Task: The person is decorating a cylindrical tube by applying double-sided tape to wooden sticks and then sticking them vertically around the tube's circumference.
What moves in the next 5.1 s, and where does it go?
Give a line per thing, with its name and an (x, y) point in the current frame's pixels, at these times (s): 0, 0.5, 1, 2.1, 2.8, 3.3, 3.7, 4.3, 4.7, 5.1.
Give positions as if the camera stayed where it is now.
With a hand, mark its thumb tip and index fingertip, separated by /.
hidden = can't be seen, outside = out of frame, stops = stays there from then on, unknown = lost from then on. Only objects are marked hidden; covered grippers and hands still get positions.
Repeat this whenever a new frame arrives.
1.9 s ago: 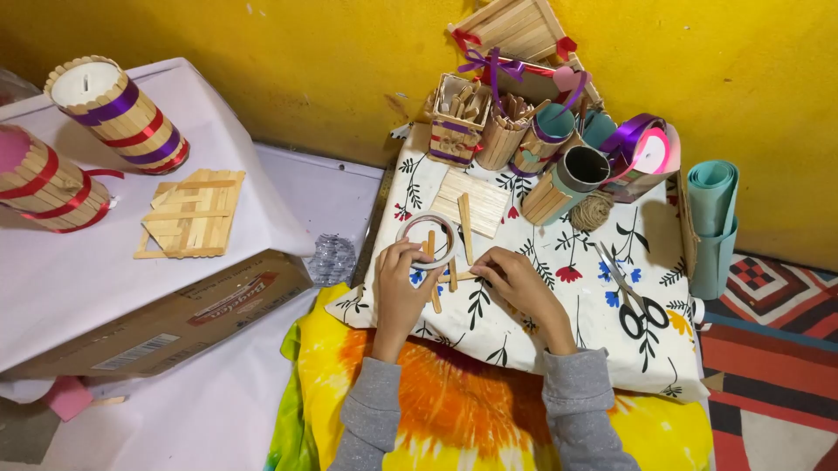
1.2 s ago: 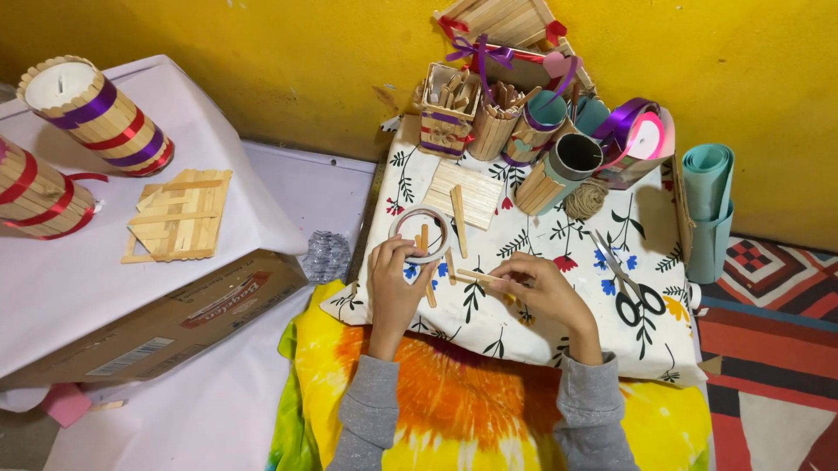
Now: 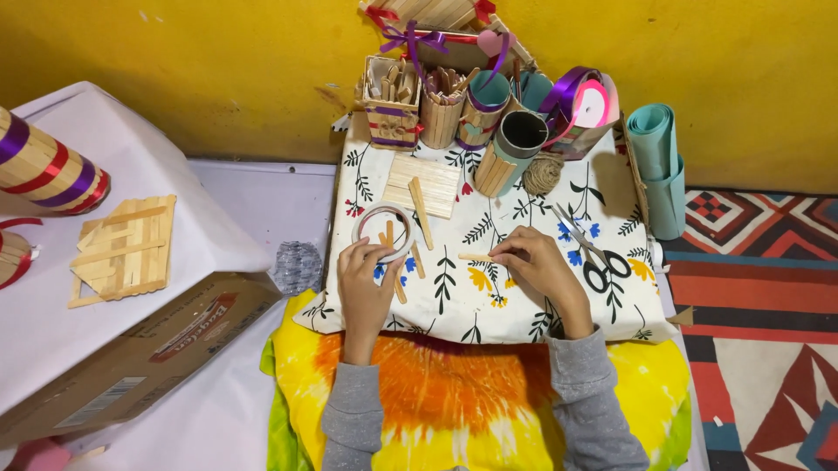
white double-sided tape roll: (385, 234) (409, 232) (499, 263) (489, 274) (486, 279) (480, 278) (478, 270) (477, 267) (481, 268) (485, 268)
wooden craft stick: (484, 259) (488, 263) hidden hidden (517, 261) stops
left hand: (402, 259)/(394, 253) (410, 261)/(404, 257) (490, 292)/(487, 286) (490, 253)/(492, 248) (488, 244)/(491, 241) (489, 328)/(484, 239) (489, 321)/(481, 230) (485, 315)/(471, 236) (490, 318)/(476, 237) (493, 318)/(479, 237)
right hand: (494, 258)/(490, 254) (492, 267)/(488, 256) (484, 286)/(493, 227) (482, 294)/(485, 245) (459, 325)/(478, 237) (466, 321)/(471, 252) (464, 327)/(473, 253) (560, 280)/(567, 260) (603, 277)/(618, 269) (591, 285)/(611, 276)

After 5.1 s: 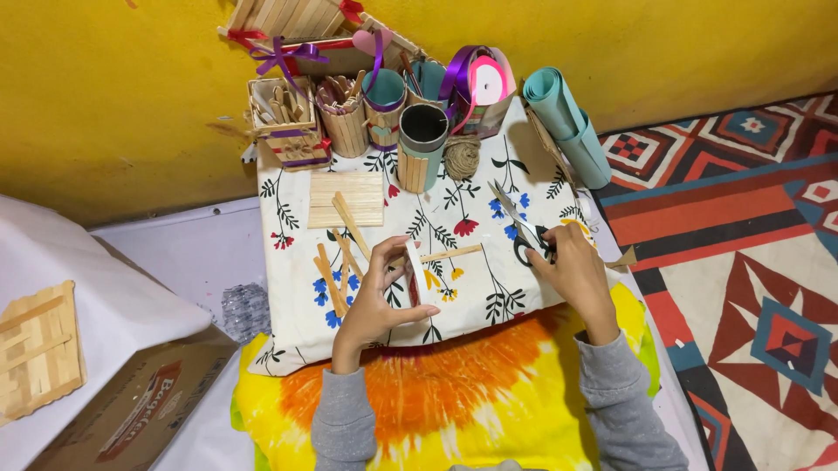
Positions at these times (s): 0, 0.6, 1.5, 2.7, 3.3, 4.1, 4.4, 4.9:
white double-sided tape roll: (414, 272) (414, 270) (414, 280) (338, 255) (320, 261) stops
black-handled scissors: (521, 228) (509, 263) (476, 258) (518, 228) stops
left hand: (437, 317)/(406, 240) (434, 315)/(406, 234) (432, 326)/(411, 244) (362, 276)/(305, 205) (376, 297)/(391, 245) (446, 294)/(447, 253) (434, 280)/(401, 230) (426, 260)/(424, 253)
right hand: (530, 255)/(547, 241) (537, 279)/(533, 258) (512, 269)/(504, 252) (535, 249)/(546, 229) (535, 251)/(546, 233) (456, 256)/(454, 255) (488, 230)/(489, 231) (448, 253)/(446, 254)

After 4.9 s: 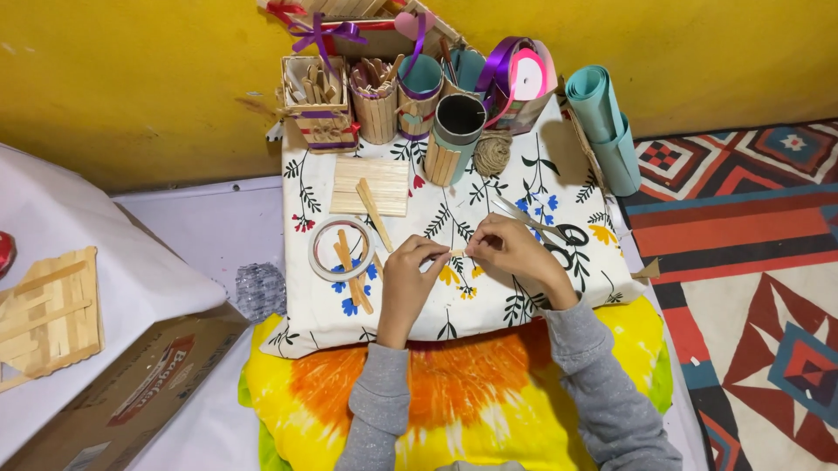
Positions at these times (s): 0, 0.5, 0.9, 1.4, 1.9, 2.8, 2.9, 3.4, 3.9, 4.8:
wooden craft stick: (460, 253) (459, 252) (458, 251) (458, 251) (457, 251) (457, 253) (457, 254) (456, 222) (465, 217) (452, 237)
left hand: (449, 256)/(447, 248) (451, 254)/(447, 248) (451, 254)/(446, 248) (451, 254)/(446, 248) (451, 253)/(446, 247) (456, 253)/(452, 252) (455, 256)/(453, 256) (449, 225)/(453, 223) (449, 231)/(453, 229) (444, 224)/(437, 216)
right hand: (472, 250)/(470, 251) (468, 250)/(467, 251) (468, 250)/(469, 248) (467, 252)/(466, 248) (466, 252)/(465, 249) (465, 252)/(467, 248) (465, 254)/(466, 249) (460, 221)/(466, 187) (462, 214)/(474, 190) (446, 251)/(451, 227)

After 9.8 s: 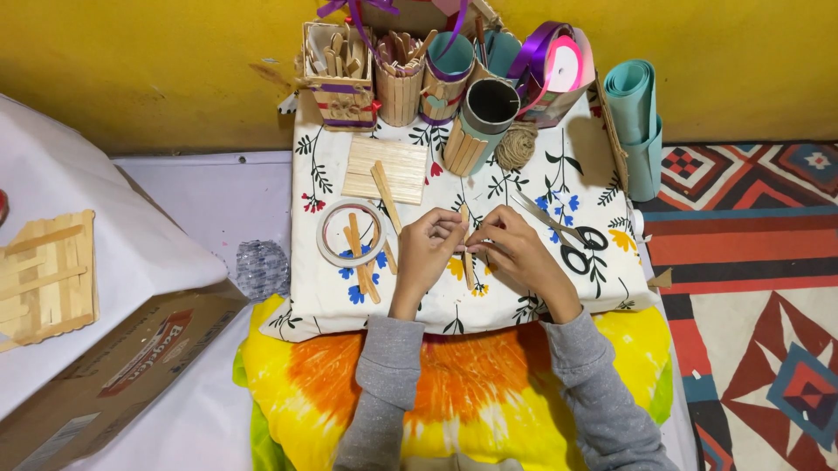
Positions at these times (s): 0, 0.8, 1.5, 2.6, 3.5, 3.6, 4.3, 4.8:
left hand: (467, 228)/(465, 220) (463, 229)/(463, 220) (464, 229)/(463, 220) (464, 228)/(464, 220) (457, 224)/(452, 219) (457, 223)/(452, 219) (454, 218)/(448, 213) (452, 216)/(447, 210)
right hand: (471, 247)/(470, 247) (471, 246)/(469, 244) (471, 248)/(468, 246) (473, 251)/(472, 246) (472, 237)/(475, 237) (475, 237)/(477, 237) (571, 207)/(569, 209) (465, 260)/(471, 228)

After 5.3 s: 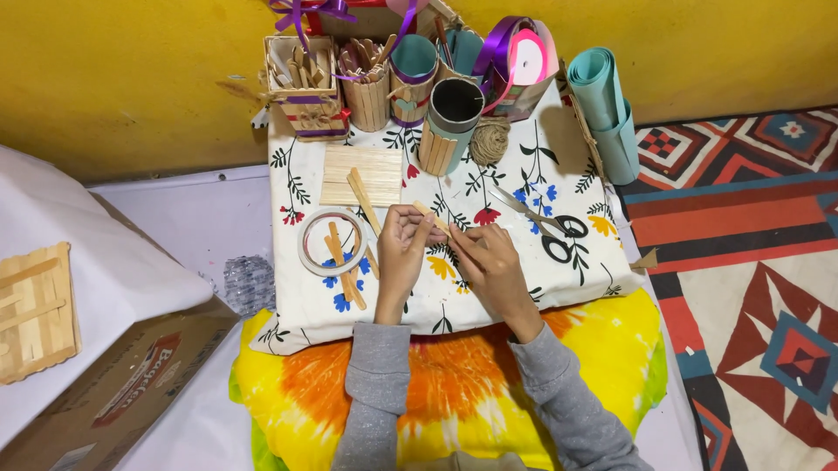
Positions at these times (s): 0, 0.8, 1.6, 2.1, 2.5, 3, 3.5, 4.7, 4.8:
wooden craft stick: (443, 228) (459, 221) (464, 220) (489, 239) (473, 238) (453, 250) stops
teal tube partly covered with sticks: (449, 127) (449, 127) (446, 154) (439, 231) (442, 245) stops
left hand: (430, 216)/(423, 213) (434, 211)/(436, 217) (466, 193)/(416, 126) (466, 264)/(412, 227) (482, 298)/(448, 233) (467, 306)/(445, 240) stops
right hand: (453, 246)/(450, 228) (482, 231)/(478, 229) (488, 180)/(478, 189) (501, 216)/(494, 205) (478, 213)/(480, 187) (452, 225)/(451, 196) (450, 227)/(449, 200) stops

